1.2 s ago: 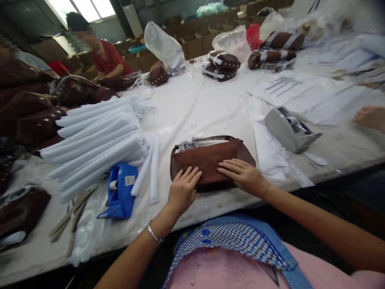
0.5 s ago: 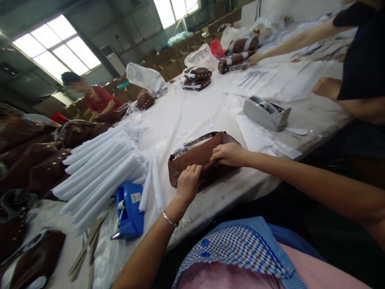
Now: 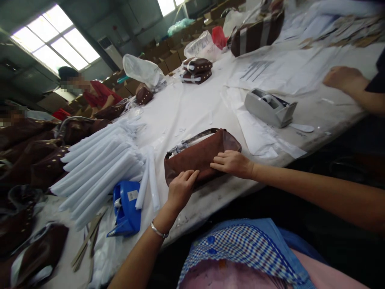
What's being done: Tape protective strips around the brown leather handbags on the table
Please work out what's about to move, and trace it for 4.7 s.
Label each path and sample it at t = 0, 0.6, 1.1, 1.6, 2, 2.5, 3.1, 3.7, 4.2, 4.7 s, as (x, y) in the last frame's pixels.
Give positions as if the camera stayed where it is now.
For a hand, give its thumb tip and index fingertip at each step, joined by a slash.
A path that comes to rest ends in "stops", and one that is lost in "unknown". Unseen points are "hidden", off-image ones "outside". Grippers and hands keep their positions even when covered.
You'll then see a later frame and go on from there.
brown leather handbag: (202, 157) (201, 160) (199, 159) (197, 160) (198, 161) (197, 159) (195, 156) (199, 158) (195, 156) (193, 153)
white foam roll: (153, 178) (153, 178) (153, 178) (153, 178) (153, 178) (153, 178) (153, 178) (153, 178) (153, 178) (146, 188)
left hand: (194, 179)/(198, 171) (185, 184)/(194, 174) (196, 183)/(194, 174) (199, 173)/(194, 159) (195, 176)/(181, 162) (195, 177)/(180, 164) (191, 176)/(175, 164) (196, 170)/(187, 157) (206, 173)/(201, 160) (204, 174)/(199, 158)
right hand: (216, 165)/(212, 166) (219, 166)/(209, 174) (219, 167)/(209, 174) (211, 163)/(201, 155) (208, 162)/(200, 148) (192, 171)/(181, 158) (182, 173)/(171, 162) (209, 157)/(200, 147) (180, 160)/(166, 160) (137, 168)/(134, 174)

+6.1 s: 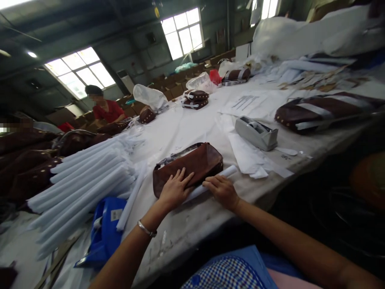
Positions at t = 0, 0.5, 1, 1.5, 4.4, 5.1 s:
brown leather handbag: (188, 169) (186, 170) (187, 171) (187, 172) (186, 172) (174, 176)
white foam roll: (208, 185) (203, 182) (203, 182) hidden (216, 161) (193, 173)
left hand: (192, 188)/(193, 173) (192, 191)/(193, 174) (190, 188)/(195, 174) (194, 189)/(201, 175) (196, 185)/(196, 173) (172, 192)/(178, 176)
right hand: (209, 184)/(203, 183) (220, 173)/(215, 171) (218, 173)/(212, 168) (218, 178)/(204, 177) (199, 173)/(196, 171) (232, 166)/(226, 164)

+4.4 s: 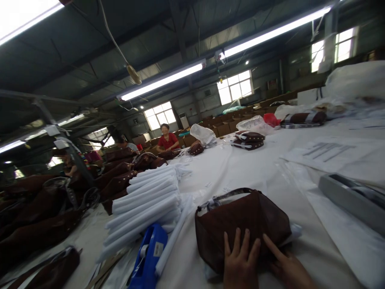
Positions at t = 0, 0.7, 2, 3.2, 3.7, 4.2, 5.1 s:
brown leather handbag: (242, 230) (229, 231) (229, 225) (241, 233) (239, 237) (242, 236) (243, 235)
white foam roll: (294, 232) (255, 238) (251, 231) (274, 258) (275, 259) (273, 263) hidden
translucent white protective strip: hidden (372, 278) (305, 278) outside outside outside (264, 222)
left hand: (258, 259)/(260, 239) (225, 254)/(237, 234) (223, 251)/(232, 228) (247, 256)/(257, 244) (256, 260)/(262, 246) (255, 262)/(261, 248) (255, 264)/(263, 249)
right hand: (263, 241)/(257, 235) (337, 258)/(319, 248) (312, 276)/(307, 273) (272, 198)/(267, 195) (243, 205)/(244, 197) (241, 192)/(243, 190) (285, 258)/(267, 244)

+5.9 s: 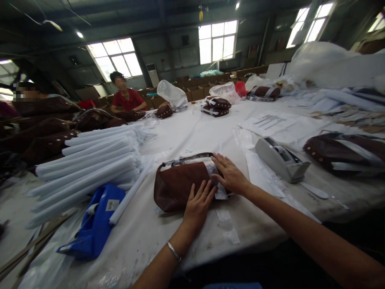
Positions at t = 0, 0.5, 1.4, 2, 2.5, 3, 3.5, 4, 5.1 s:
left hand: (207, 199)/(217, 187) (211, 201)/(219, 191) (208, 200)/(219, 189) (210, 202)/(220, 191) (217, 199)/(219, 188) stops
right hand: (213, 176)/(210, 161) (212, 180)/(205, 167) (231, 202)/(223, 206) (225, 200)/(222, 192) (226, 197)/(221, 191) (235, 216)/(222, 214) (234, 219)/(225, 219) (227, 192)/(219, 191) (273, 160)/(276, 154)

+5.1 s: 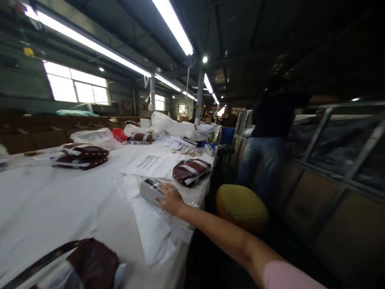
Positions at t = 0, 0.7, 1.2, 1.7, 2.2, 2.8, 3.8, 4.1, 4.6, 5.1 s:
piece of clear tape: hidden hidden (176, 190) (181, 200) (166, 235) outside outside hidden hidden hidden

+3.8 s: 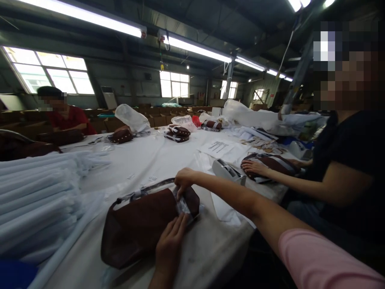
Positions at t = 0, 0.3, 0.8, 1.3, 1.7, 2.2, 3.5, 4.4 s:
brown leather handbag: (149, 223) (154, 217) (150, 221) (160, 214) (157, 213) (152, 214) (151, 210) (134, 191)
white foam roll: hidden hidden hidden hidden (182, 213) (161, 224) (159, 212) (137, 193)
translucent white protective strip: (181, 204) (181, 202) (178, 203) (179, 198) (179, 199) (177, 196) (173, 186) (152, 167)
left hand: (174, 234)/(187, 215) (177, 232)/(187, 216) (182, 230)/(187, 217) (125, 269)/(139, 242) (129, 268)/(137, 242) (123, 258)/(130, 235) (122, 250)/(126, 226) (106, 238)/(96, 224)
right hand: (172, 195)/(181, 189) (180, 181)/(178, 179) (178, 200)/(171, 191) (181, 216)/(177, 215) (161, 233)/(155, 234) (153, 226)/(145, 233) unknown

